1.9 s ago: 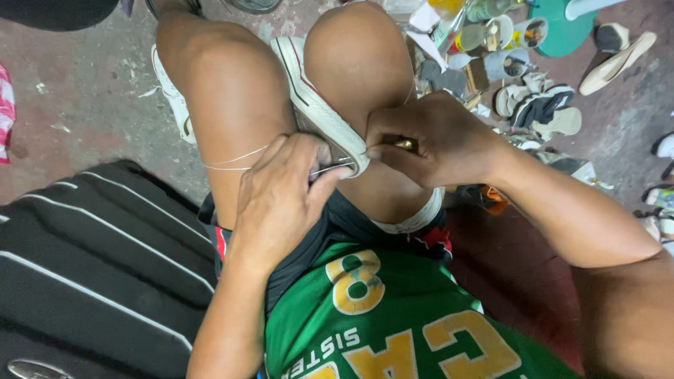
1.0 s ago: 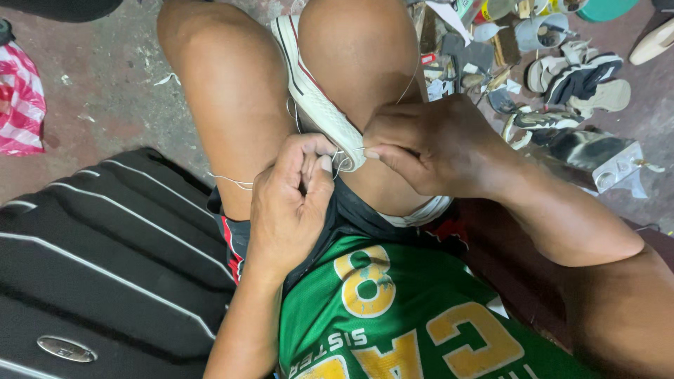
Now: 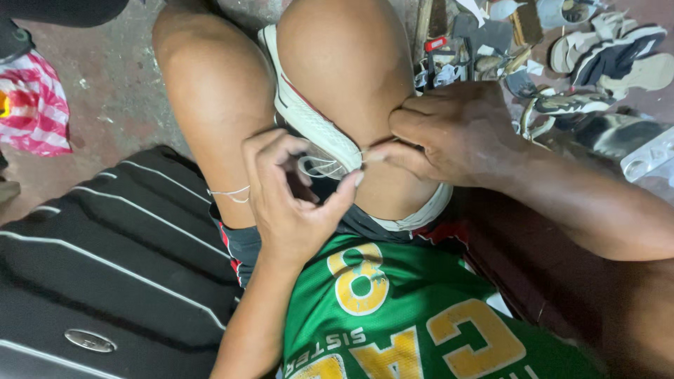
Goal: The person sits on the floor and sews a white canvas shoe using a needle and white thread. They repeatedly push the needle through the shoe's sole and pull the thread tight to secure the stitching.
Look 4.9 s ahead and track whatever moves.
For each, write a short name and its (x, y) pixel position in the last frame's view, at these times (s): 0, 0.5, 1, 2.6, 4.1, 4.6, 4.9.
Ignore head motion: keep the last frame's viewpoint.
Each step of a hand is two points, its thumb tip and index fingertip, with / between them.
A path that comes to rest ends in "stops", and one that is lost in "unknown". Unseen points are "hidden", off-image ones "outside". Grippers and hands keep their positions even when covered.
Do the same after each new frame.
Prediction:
white canvas shoe: (302, 116) (276, 148) (293, 138) (286, 118) (294, 108) (291, 115) (298, 115)
sewing awl with wooden handle: (385, 143) (398, 169) (376, 191) hidden (352, 158) (352, 168) (351, 174)
white thread: (324, 167) (342, 181) (309, 192) (355, 152) (267, 179) (240, 151) (308, 175)
left hand: (354, 177)/(301, 149) (343, 212)/(306, 190) (298, 199)/(278, 168) (353, 197)/(292, 113) (200, 179)/(188, 226) (307, 180)/(276, 150) (320, 176)/(303, 172)
right hand: (375, 162)/(419, 140) (376, 181)/(423, 166) (351, 237)/(337, 172) outside (326, 171)/(324, 145) (376, 204)/(359, 117) (337, 209)/(323, 124)

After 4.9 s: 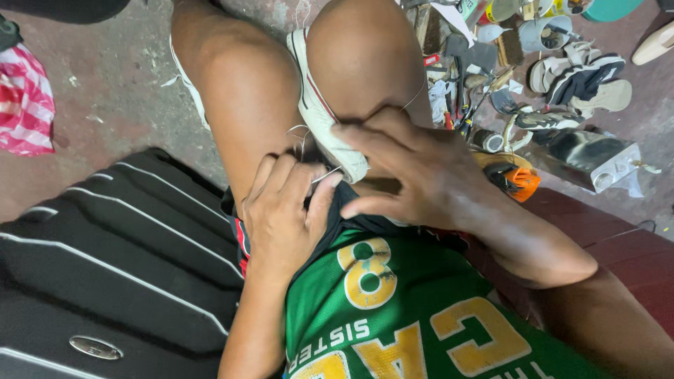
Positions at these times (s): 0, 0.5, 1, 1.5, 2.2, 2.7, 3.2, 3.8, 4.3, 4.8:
white canvas shoe: (318, 114) (319, 114) (319, 107) (319, 114) (313, 100) (331, 122) (395, 133) (458, 130) (475, 94) (474, 101)
sewing awl with wooden handle: (371, 177) (370, 164) (352, 151) (401, 152) (389, 114) (424, 146) (454, 173) (556, 187) (553, 180) (557, 192)
white thread: (324, 176) (314, 163) (308, 161) (323, 175) (338, 175) (348, 165) (335, 185) (392, 213) (395, 200) (461, 181)
left hand: (336, 177)/(320, 173) (334, 189)/(322, 177) (302, 162)/(288, 155) (319, 193)/(315, 184) (358, 183)/(322, 183) (349, 194)/(336, 176) (227, 212)/(238, 206) (271, 267)/(274, 274) (239, 267)/(250, 275) (201, 270)/(161, 260)
right hand: (352, 211)/(346, 125) (343, 185)/(336, 138) (341, 179)/(339, 135) (383, 168)/(397, 160) (368, 141)/(382, 154) (350, 194)/(353, 128) (419, 172)/(436, 136) (571, 163)/(575, 126) (580, 164)/(580, 116) (592, 173)/(587, 115)

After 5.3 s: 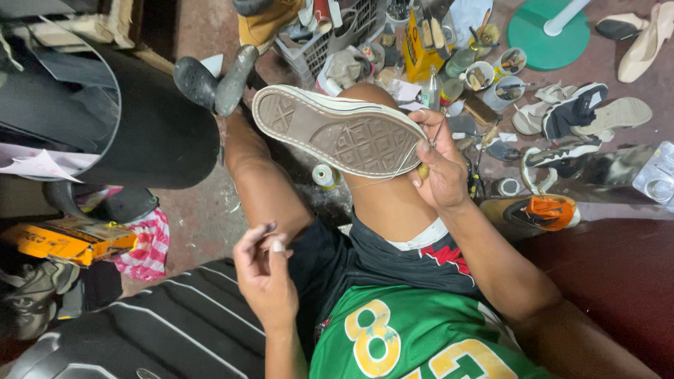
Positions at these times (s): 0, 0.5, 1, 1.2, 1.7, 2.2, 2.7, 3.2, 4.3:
white canvas shoe: (341, 132) (322, 164) (311, 159) (310, 160) (304, 157) (294, 163) (294, 161) (302, 167) (292, 176)
sewing awl with wooden handle: (427, 162) (361, 193) (452, 112) (427, 131) (354, 188) (342, 189) (340, 188) (339, 200) (339, 199)
white thread: (388, 177) (388, 177) (380, 174) (370, 161) (356, 151) stops
left hand: (277, 241)/(263, 226) (324, 195)/(303, 170) (303, 192)/(290, 161) (306, 193)/(288, 163) (316, 185)/(289, 160) (311, 191)/(281, 162) (311, 197)/(278, 174) (316, 209)/(288, 180) (327, 211)/(297, 200)
right hand: (426, 142)/(416, 115) (341, 200)/(336, 171) (455, 123)/(440, 126) (421, 141)/(408, 135) (331, 199)/(330, 164) (340, 197)/(332, 177) (321, 214)/(323, 177) (326, 219)/(328, 186) (353, 201)/(328, 194)

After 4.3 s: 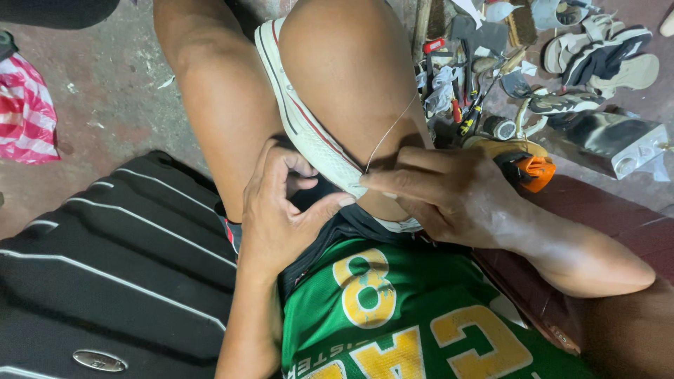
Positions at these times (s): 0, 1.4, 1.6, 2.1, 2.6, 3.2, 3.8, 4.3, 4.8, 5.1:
white canvas shoe: (300, 121) (295, 114) (296, 127) (297, 126) (296, 128) (305, 128) (302, 123) (301, 131) (302, 111) (309, 105)
sewing awl with wooden handle: (381, 187) hidden (396, 167) (383, 170) (370, 174) (398, 148) (406, 159) (395, 189) (411, 181) (410, 181)
white thread: (388, 133) (388, 133) (388, 133) hidden hidden (343, 185) (343, 184) (338, 200) (334, 215) (330, 207)
left hand: (352, 193)/(307, 168) (358, 183)/(308, 164) (357, 190)/(309, 165) (352, 188)/(308, 160) (355, 189)/(309, 167) (340, 187)/(326, 187) (349, 193)/(336, 187) (363, 206)/(268, 143) (345, 217)/(267, 152) (301, 222)/(294, 220)
right hand: (399, 191)/(369, 179) (416, 183)/(373, 166) (398, 165)/(368, 165) (386, 165)/(367, 168) (376, 173)/(372, 169) (388, 160)/(382, 155) (386, 164)/(386, 159) (373, 190)/(370, 186) (379, 185)/(380, 177) (384, 184)/(382, 177)

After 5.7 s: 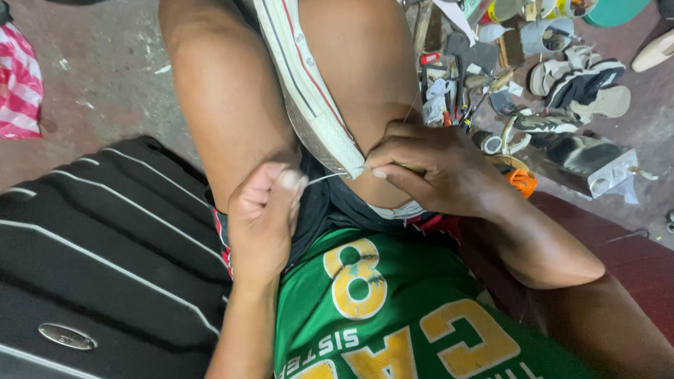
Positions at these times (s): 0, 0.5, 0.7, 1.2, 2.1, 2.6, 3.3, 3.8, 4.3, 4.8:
white canvas shoe: (305, 89) (304, 91) (303, 93) (302, 97) (304, 102) (283, 99) (292, 98) (291, 93) (292, 91) (295, 88)
sewing awl with wooden handle: (400, 167) (391, 168) (381, 167) (366, 165) (384, 161) (396, 159) (375, 180) (366, 187) (358, 188) (350, 188)
white thread: (324, 177) (334, 170) (332, 171) (329, 165) (329, 172) (358, 171) (350, 175) (345, 195) (368, 140) (355, 192)
left hand: (292, 172)/(303, 181) (325, 175)/(331, 169) (327, 175)/(326, 167) (331, 174)/(316, 175) (348, 183)/(313, 169) (347, 185)/(300, 154) (317, 188)/(309, 167) (357, 198)/(333, 117) (364, 201)/(314, 115) (338, 200)/(298, 139)
right hand: (376, 173)/(373, 166) (370, 172)/(369, 164) (366, 170)/(364, 161) (361, 167)/(364, 162) (366, 179)/(407, 158) (391, 168)/(419, 159) (361, 196)/(362, 167) (350, 194)/(354, 182) outside/(596, 17) (362, 184)/(343, 145)

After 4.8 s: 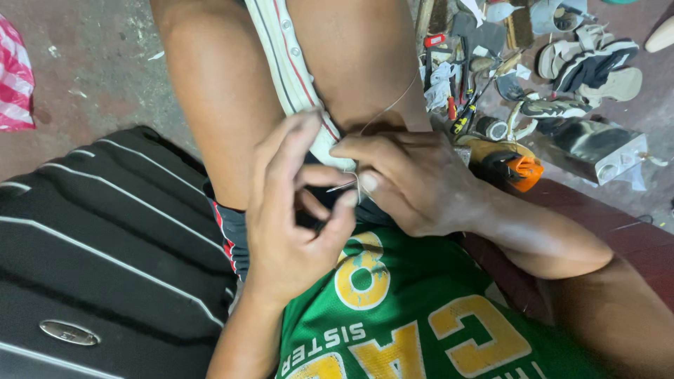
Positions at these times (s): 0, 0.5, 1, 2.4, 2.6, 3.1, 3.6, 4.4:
white canvas shoe: (293, 79) (307, 85) (304, 66) (296, 73) (295, 80) (300, 83) (300, 85) (303, 87)
sewing awl with wooden handle: (352, 183) (385, 147) (392, 147) (363, 161) (383, 163) (360, 161) (389, 152) (396, 117)
white thread: (357, 187) (383, 167) (378, 167) (296, 159) (247, 164) (235, 163) (311, 171) (238, 157)
left hand: (340, 195)/(297, 132) (333, 168)/(316, 154) (335, 179)/(324, 174) (287, 178)/(260, 144) (332, 178)/(308, 166) (323, 173)/(306, 187) (303, 181)/(294, 179) (348, 181)/(312, 183)
right hand: (364, 179)/(344, 138) (352, 181)/(352, 125) (354, 177)/(353, 124) (338, 173)/(325, 122) (367, 201)/(354, 113) (340, 179)/(326, 132) (360, 174)/(363, 133) (376, 138)/(388, 157)

